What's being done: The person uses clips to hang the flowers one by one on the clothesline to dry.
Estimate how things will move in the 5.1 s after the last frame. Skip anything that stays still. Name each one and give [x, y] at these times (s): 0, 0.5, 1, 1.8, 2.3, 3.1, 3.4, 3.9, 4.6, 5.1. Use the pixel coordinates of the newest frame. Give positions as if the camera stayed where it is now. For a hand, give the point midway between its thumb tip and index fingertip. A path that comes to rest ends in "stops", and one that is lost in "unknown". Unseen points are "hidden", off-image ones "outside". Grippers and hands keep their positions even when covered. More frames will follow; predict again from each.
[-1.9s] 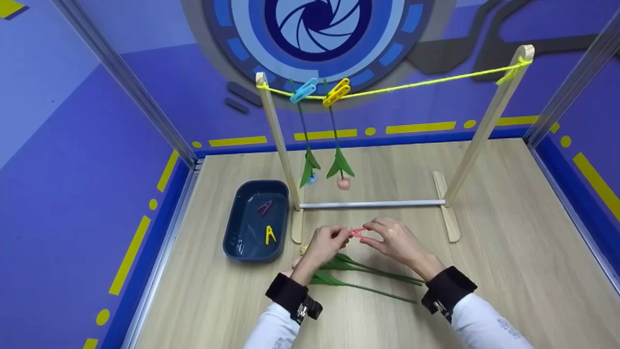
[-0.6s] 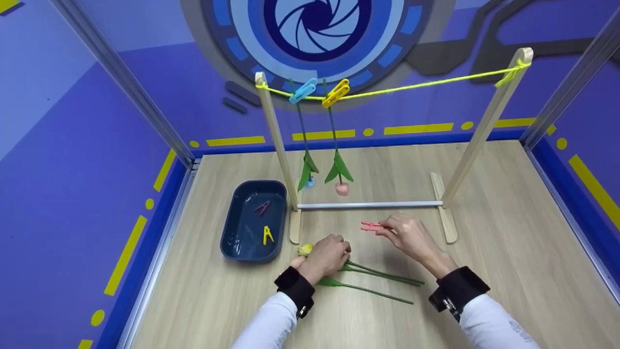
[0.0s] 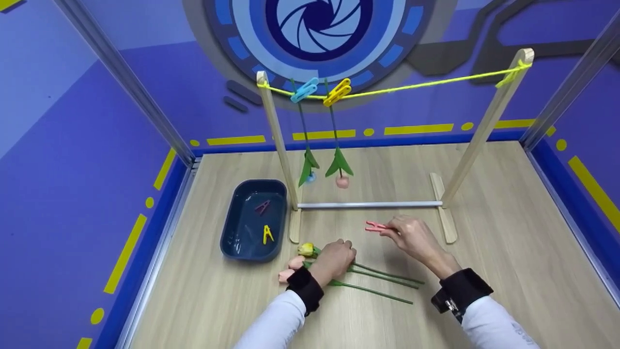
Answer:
red clothespin: [376, 227] [377, 227] [376, 226] [382, 228] [382, 227] [381, 227] [382, 227] [383, 220] [395, 160] [394, 114]
yellow tulip: [363, 267] [361, 260] [347, 242] [347, 220] [347, 204] [350, 169] [351, 161] [351, 154] stops
left hand: [350, 262] [347, 261] [343, 246] [343, 227] [345, 214] [349, 183] [350, 174] stops
right hand: [386, 236] [387, 235] [387, 235] [393, 237] [392, 237] [392, 237] [393, 236] [393, 228] [404, 170] [404, 125]

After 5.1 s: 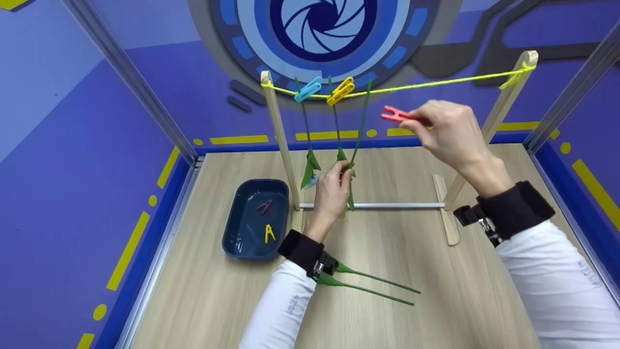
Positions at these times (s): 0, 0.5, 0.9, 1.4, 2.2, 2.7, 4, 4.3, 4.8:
red clothespin: [397, 115] [391, 89] [382, 91] [376, 97] [376, 101] [379, 97] stops
yellow tulip: [355, 154] [355, 154] [354, 155] [356, 157] [356, 158] [360, 156] [368, 145] stops
left hand: [355, 171] [354, 170] [355, 171] [358, 173] [358, 173] [356, 175] [319, 204] [299, 210] [279, 224]
right hand: [407, 126] [404, 101] [393, 99] [389, 104] [388, 107] [391, 87] [385, 195] [387, 205] [388, 215]

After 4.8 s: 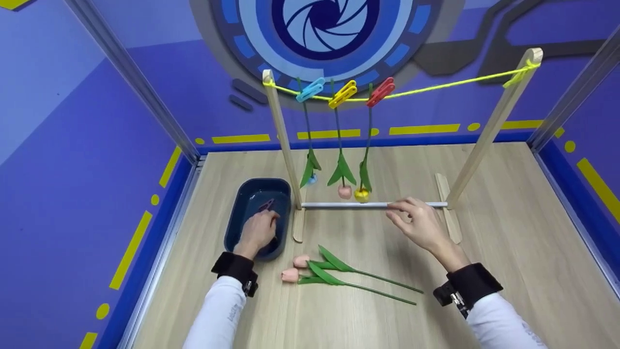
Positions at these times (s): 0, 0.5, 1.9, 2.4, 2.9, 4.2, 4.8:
yellow clothespin: [273, 234] [275, 235] [274, 220] [301, 214] [333, 221] [357, 233] [357, 233]
left hand: [281, 223] [275, 237] [275, 227] [303, 219] [334, 225] [358, 234] [358, 236]
right hand: [389, 214] [389, 221] [384, 224] [377, 219] [364, 222] [366, 239] [367, 240]

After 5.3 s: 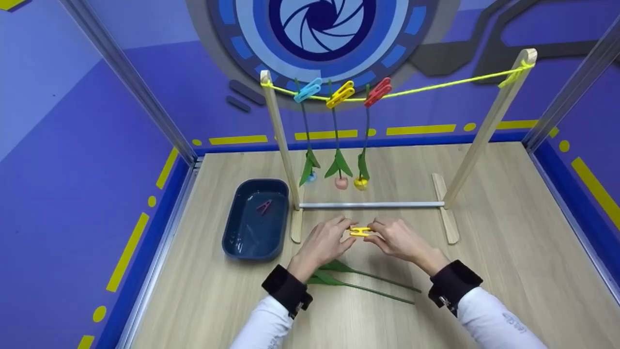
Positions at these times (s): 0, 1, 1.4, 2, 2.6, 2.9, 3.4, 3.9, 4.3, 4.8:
yellow clothespin: [360, 232] [378, 219] [379, 218] [382, 219] [385, 218] [388, 216] [394, 216] [398, 218] [394, 220] [390, 224]
pink tulip: [359, 272] [359, 272] [359, 272] [359, 272] [359, 270] [358, 264] [354, 248] [349, 220] [352, 199] [357, 175]
left hand: [359, 234] [356, 255] [356, 269] [353, 270] [350, 267] [349, 263] [345, 250] [346, 229] [350, 209] [358, 185]
right hand: [370, 239] [388, 228] [389, 228] [391, 229] [395, 228] [397, 227] [403, 227] [408, 229] [405, 230] [400, 234]

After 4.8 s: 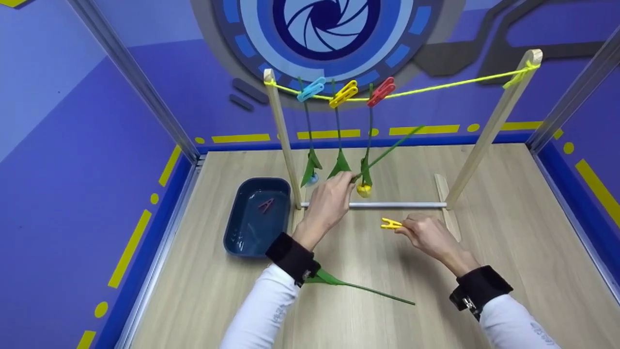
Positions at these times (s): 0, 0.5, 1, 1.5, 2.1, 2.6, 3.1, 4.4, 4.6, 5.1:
yellow clothespin: [391, 224] [393, 222] [399, 213] [413, 175] [425, 100] [423, 90] [415, 96] [416, 97] [416, 95] [415, 91]
pink tulip: [359, 174] [365, 161] [368, 158] [371, 157] [375, 158] [376, 158] [377, 160] [380, 161] [382, 160] [395, 142]
left hand: [360, 184] [366, 171] [370, 166] [373, 166] [378, 167] [378, 169] [379, 169] [383, 170] [383, 172] [377, 184]
right hand: [402, 235] [403, 232] [408, 225] [425, 188] [437, 115] [435, 102] [428, 105] [424, 106] [424, 101] [427, 118]

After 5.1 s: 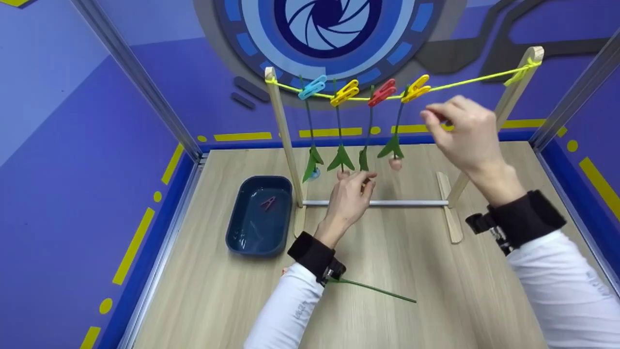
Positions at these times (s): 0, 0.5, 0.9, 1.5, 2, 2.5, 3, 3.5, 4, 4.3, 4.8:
purple clothespin: [268, 203] [268, 203] [268, 203] hidden hidden [270, 209] [272, 219] [270, 222] [268, 212] [288, 207] [325, 212]
left hand: [378, 182] [355, 195] [317, 204] [284, 205] [277, 211] [278, 220] [276, 229] [270, 229] [272, 220] [291, 212] [324, 217]
right hand: [428, 116] [414, 166] [407, 195] [396, 216] [393, 225] [396, 230] [396, 235] [397, 236] [391, 234] [385, 226] [381, 217]

